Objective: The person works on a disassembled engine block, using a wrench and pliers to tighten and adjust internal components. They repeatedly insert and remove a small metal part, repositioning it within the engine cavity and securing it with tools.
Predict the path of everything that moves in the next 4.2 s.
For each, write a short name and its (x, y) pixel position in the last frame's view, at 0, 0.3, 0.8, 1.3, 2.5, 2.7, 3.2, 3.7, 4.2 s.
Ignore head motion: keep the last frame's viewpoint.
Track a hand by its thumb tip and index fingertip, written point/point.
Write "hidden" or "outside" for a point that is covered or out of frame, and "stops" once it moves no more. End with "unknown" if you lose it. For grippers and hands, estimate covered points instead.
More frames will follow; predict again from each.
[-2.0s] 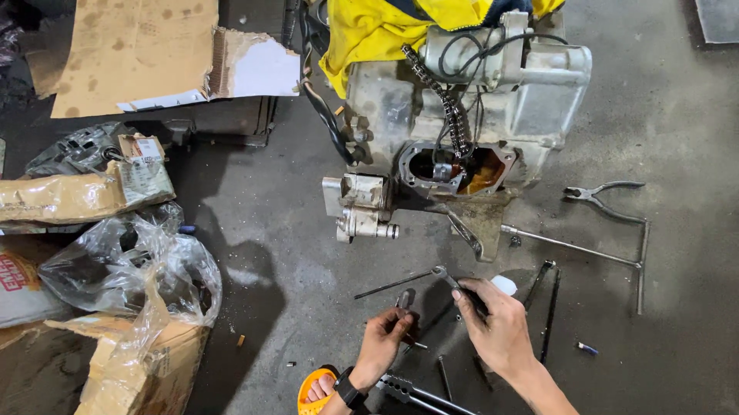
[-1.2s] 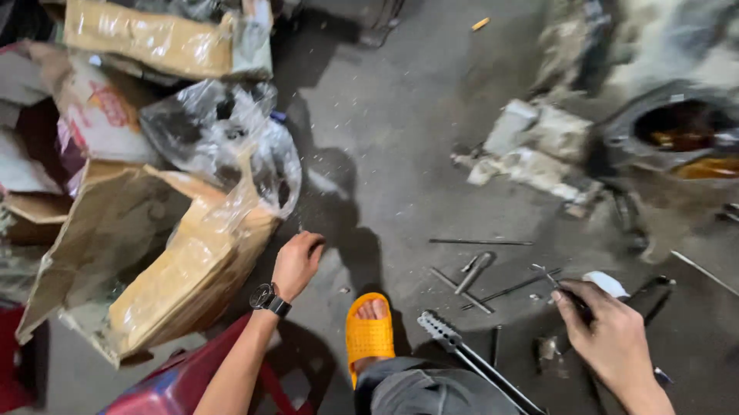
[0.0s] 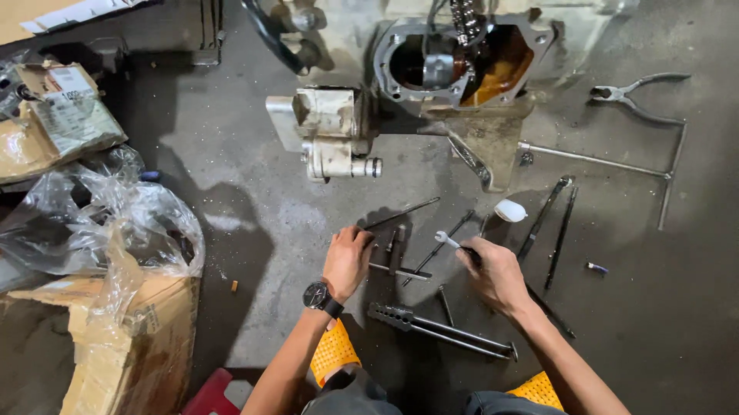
silver combination wrench: (465, 251) (458, 255) (461, 248) (486, 249) stops
small metal bolt with nut: hidden hidden (407, 230) (451, 230) (456, 228) (455, 229) (455, 231) (457, 234) (457, 227)
left hand: (373, 247)/(373, 238) (395, 239)/(388, 236) (408, 239)/(408, 232) (457, 245)/(461, 243) (461, 236)/(460, 232) (461, 240)/(463, 233) (463, 246)/(469, 230) (464, 246)/(475, 230) (460, 239)/(462, 226)
right hand: (458, 255)/(462, 247) (451, 257)/(454, 250) (433, 257)/(433, 248) (473, 240)/(462, 250) (475, 237)/(458, 243) stops

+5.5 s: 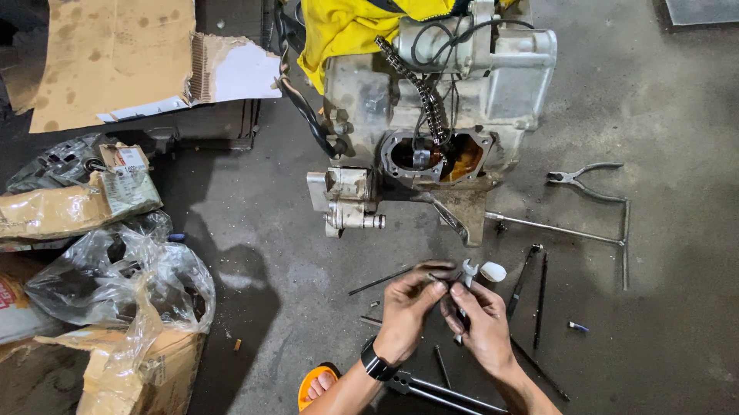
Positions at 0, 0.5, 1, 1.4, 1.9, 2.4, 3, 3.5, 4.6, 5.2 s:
silver combination wrench: (464, 300) (486, 255) (460, 209) (461, 206) (463, 203) (468, 202) (433, 328) (439, 309) stops
small metal bolt with nut: (439, 279) (447, 232) (437, 187) (437, 185) (438, 183) (442, 183) (435, 188) (442, 189) (433, 191) (431, 192)
left hand: (442, 287)/(448, 273) (452, 240)/(454, 237) (427, 190)/(435, 191) (427, 191)/(431, 197) (430, 193)/(438, 193) (434, 192)/(441, 191) (425, 204)/(435, 204) (430, 213)/(431, 213) (413, 210)/(418, 189) (423, 208)/(414, 190)
right hand: (457, 288)/(444, 293) (452, 257)/(455, 243) (436, 204)/(446, 208) (437, 198)/(434, 207) (435, 198)/(436, 205) (446, 199)/(448, 211) (433, 333)/(432, 322) (449, 200)/(445, 218) (435, 202)/(432, 210) (434, 198)/(431, 203)

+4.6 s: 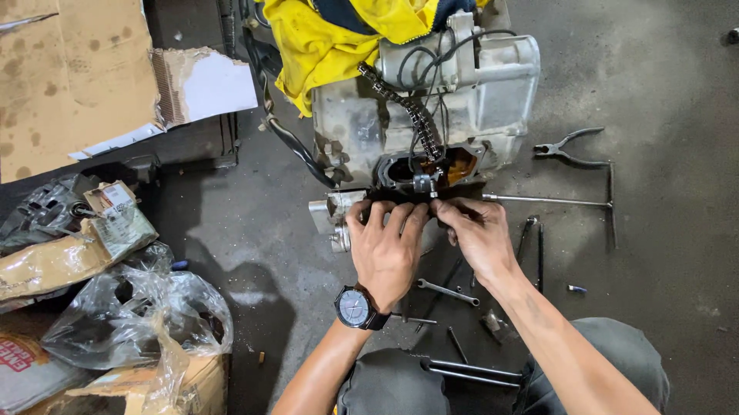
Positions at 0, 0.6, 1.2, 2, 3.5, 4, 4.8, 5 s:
right hand: (438, 205)/(435, 213) (437, 203)/(434, 207) (441, 201)/(438, 205) (444, 198)/(445, 198) (441, 193)/(442, 195) (444, 199)/(446, 199) (442, 197)/(441, 202) (437, 196)/(434, 199)

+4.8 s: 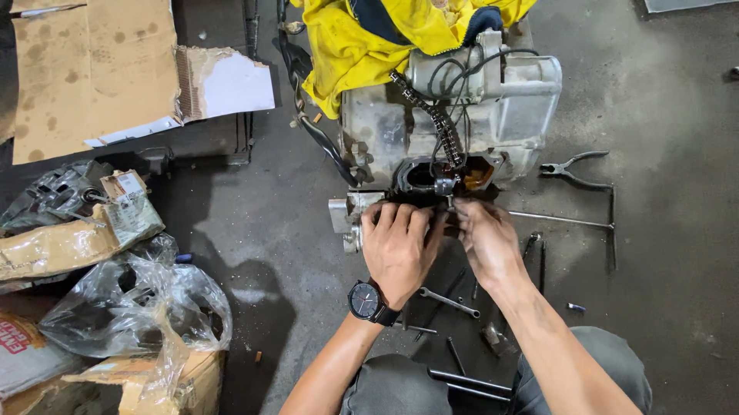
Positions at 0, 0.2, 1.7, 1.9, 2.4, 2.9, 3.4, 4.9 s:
left hand: (443, 221)/(429, 210) (441, 225)/(429, 209) (432, 222)/(432, 204) (432, 218)/(427, 207) (433, 222)/(428, 206) (439, 220)/(436, 203) (439, 219)/(438, 199) (451, 210)/(442, 204)
right hand: (457, 203)/(455, 208) (452, 203)/(448, 205) (460, 197)/(450, 200) (460, 198)/(452, 205) (457, 201)/(452, 207) (466, 209)/(456, 187) (474, 209)/(455, 191) (465, 314)/(462, 304)

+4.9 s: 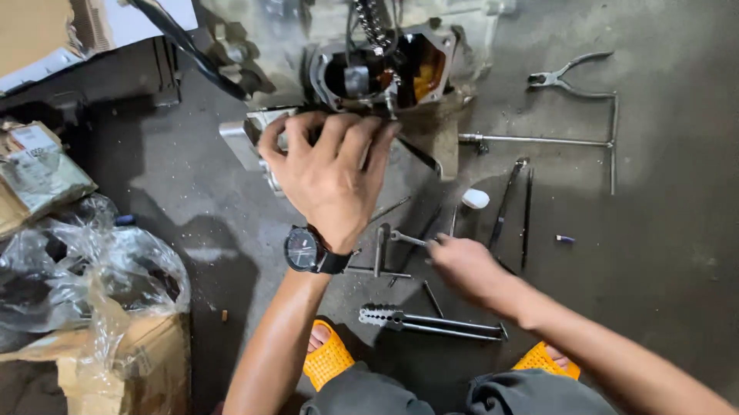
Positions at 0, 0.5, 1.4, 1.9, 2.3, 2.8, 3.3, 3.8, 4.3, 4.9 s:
silver combination wrench: (424, 243) (449, 224) (431, 89) (458, 104) (429, 84) (449, 111) (444, 122) (398, 109) (431, 255) (420, 258)
left hand: (389, 128)/(375, 120) (389, 139)/(379, 127) (379, 142)/(370, 121) (383, 135)/(373, 117) (383, 139)/(374, 118) (383, 137)/(377, 109) (385, 142)/(380, 117) (383, 146)/(379, 116) (395, 144)/(387, 145) (396, 126)/(370, 154)
right hand: (441, 260)/(438, 249) (456, 229)/(446, 232) (445, 111)/(443, 98) (477, 119)/(493, 116) (451, 99)/(445, 84) (452, 117)/(463, 117) (451, 124)/(455, 117) (438, 123)/(448, 116) (432, 259)/(429, 255) (417, 261)/(417, 260)

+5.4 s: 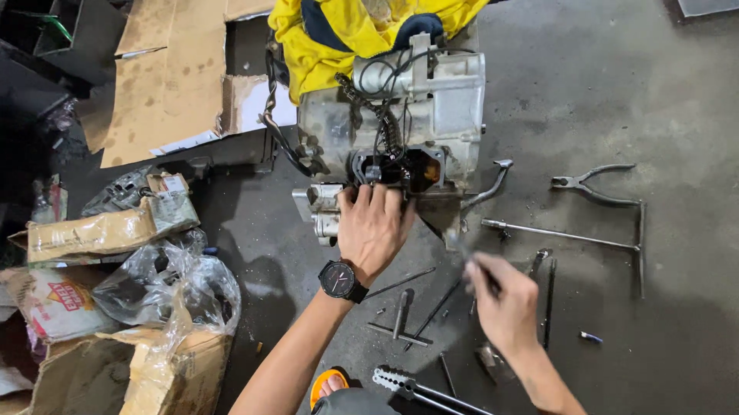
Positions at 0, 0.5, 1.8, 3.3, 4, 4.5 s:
silver combination wrench: (483, 271) (455, 318) (454, 343) (435, 343) stops
left hand: (417, 203)/(390, 195) (415, 198)/(393, 214) (415, 201)/(392, 213) (418, 204)/(390, 209) (420, 198)/(395, 207) (416, 200)/(395, 205)
right hand: (468, 268)/(467, 255) (457, 326)/(458, 320) (440, 350)/(454, 348) (441, 270)/(445, 265) (430, 189)/(428, 172) (428, 184)/(431, 173)

